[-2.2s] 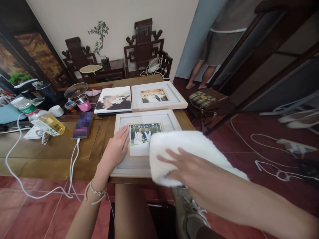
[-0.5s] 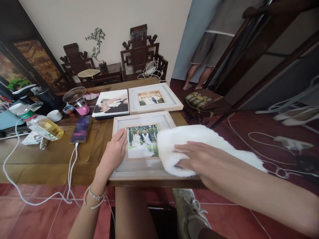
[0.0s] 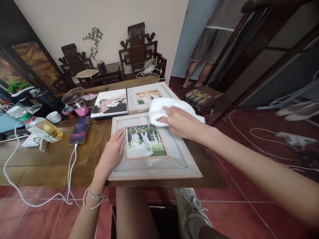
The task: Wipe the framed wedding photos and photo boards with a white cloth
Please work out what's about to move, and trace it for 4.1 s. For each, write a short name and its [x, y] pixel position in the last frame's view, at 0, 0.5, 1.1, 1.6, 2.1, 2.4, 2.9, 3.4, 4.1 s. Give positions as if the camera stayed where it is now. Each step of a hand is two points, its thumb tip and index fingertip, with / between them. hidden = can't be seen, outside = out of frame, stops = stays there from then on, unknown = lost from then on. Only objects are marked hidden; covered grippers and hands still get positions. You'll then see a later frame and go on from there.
white cloth: [170, 111] [169, 129] [167, 158] [171, 158] [143, 153] [152, 149] [129, 120] [152, 112] [178, 167]
left hand: [125, 141]/[128, 131] [124, 140]/[127, 130] [124, 140]/[127, 130] [124, 139]/[127, 131] [120, 134]/[126, 129] [126, 141]/[128, 132] [127, 143]/[129, 135] [127, 143]/[127, 131] [125, 141]/[127, 130]

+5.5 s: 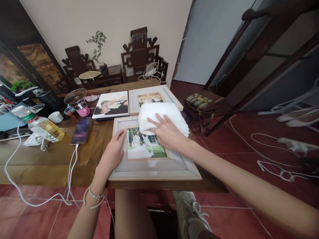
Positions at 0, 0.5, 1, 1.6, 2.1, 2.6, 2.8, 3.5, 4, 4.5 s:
white cloth: [161, 119] [170, 147] [165, 130] [166, 121] [172, 160] [161, 115] [160, 119] [166, 127] [168, 153] [157, 128]
left hand: [118, 146]/[127, 131] [119, 144]/[127, 132] [123, 141]/[127, 132] stops
right hand: [161, 135]/[148, 131] [171, 168]/[151, 161] [161, 148]/[148, 143] [157, 136]/[146, 128] [171, 181]/[151, 181] [155, 131]/[144, 125] [154, 135]/[143, 131] [159, 142]/[146, 137] [165, 175]/[146, 174] [154, 144]/[141, 139]

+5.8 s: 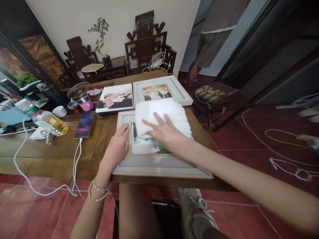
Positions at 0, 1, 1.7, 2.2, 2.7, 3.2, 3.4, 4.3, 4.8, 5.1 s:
white cloth: [162, 119] [158, 111] [156, 130] [160, 132] [162, 130] [145, 119] [147, 138] [136, 104] [167, 107] [187, 113]
left hand: [128, 136]/[132, 126] [127, 137]/[132, 127] [127, 136]/[133, 126] [127, 136]/[132, 126] [127, 136]/[132, 126] [127, 132]/[127, 118] [125, 132]/[127, 119] [131, 137]/[133, 127] stops
right hand: [160, 136]/[148, 136] [156, 129]/[144, 126] [154, 149]/[140, 146] [156, 154]/[143, 150] [162, 148]/[144, 145] [140, 137]/[132, 136] [137, 160]/[133, 159] [141, 114]/[128, 116] [170, 115]/[156, 121] [197, 123]/[173, 129]

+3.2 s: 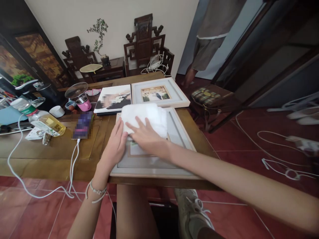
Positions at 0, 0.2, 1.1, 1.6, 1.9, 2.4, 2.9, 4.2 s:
white cloth: [144, 120] [146, 139] [135, 105] [165, 108] [185, 115] [199, 137] [201, 140] [160, 160]
left hand: [126, 132]/[125, 119] [124, 132]/[126, 120] [130, 138]/[132, 128] [130, 138]/[131, 127] [130, 137]/[132, 128] stops
right hand: [138, 137]/[130, 136] [135, 161]/[131, 160] [140, 115]/[127, 117] [168, 116]/[155, 123] [194, 125]/[171, 130] [208, 152]/[180, 152] [207, 156]/[180, 159] [150, 180]/[147, 184]

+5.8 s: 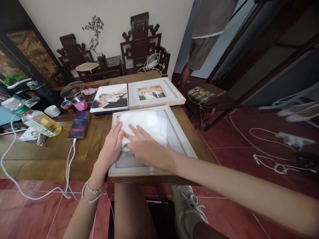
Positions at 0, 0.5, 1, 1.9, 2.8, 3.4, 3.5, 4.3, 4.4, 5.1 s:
white cloth: [144, 129] [165, 124] [140, 108] [204, 152] [168, 160] [158, 164] [176, 162] [137, 100] [129, 113] [177, 116]
left hand: [122, 131]/[124, 123] [127, 137]/[129, 127] [127, 136]/[129, 128] [125, 134]/[127, 127] [124, 135]/[127, 127] [120, 137]/[128, 128] [120, 137]/[128, 128] [126, 134]/[129, 129] stops
right hand: [134, 149]/[128, 146] [159, 138]/[144, 135] [135, 119]/[131, 120] [200, 174]/[188, 179] [157, 182]/[155, 184] [136, 183]/[138, 176] [153, 182]/[154, 181] [137, 118]/[125, 120] [128, 122]/[118, 123] [184, 128]/[163, 130]

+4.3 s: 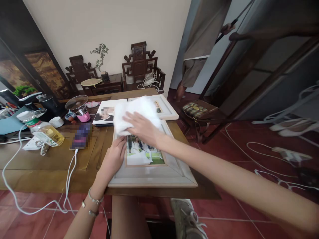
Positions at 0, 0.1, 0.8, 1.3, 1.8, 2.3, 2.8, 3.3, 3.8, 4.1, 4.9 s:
white cloth: [137, 116] [129, 126] [173, 130] [172, 129] [186, 158] [164, 128] [175, 164] [163, 124] [177, 178] [162, 145] [160, 166]
right hand: [136, 131]/[126, 133] [129, 135]/[119, 135] [179, 142]/[161, 143] [183, 148]/[163, 144] [188, 178]/[169, 174] [165, 142]/[150, 137] [175, 187]/[157, 183] [160, 139]/[146, 132] [172, 201]/[152, 196] [158, 161]/[142, 156] [156, 189]/[138, 183]

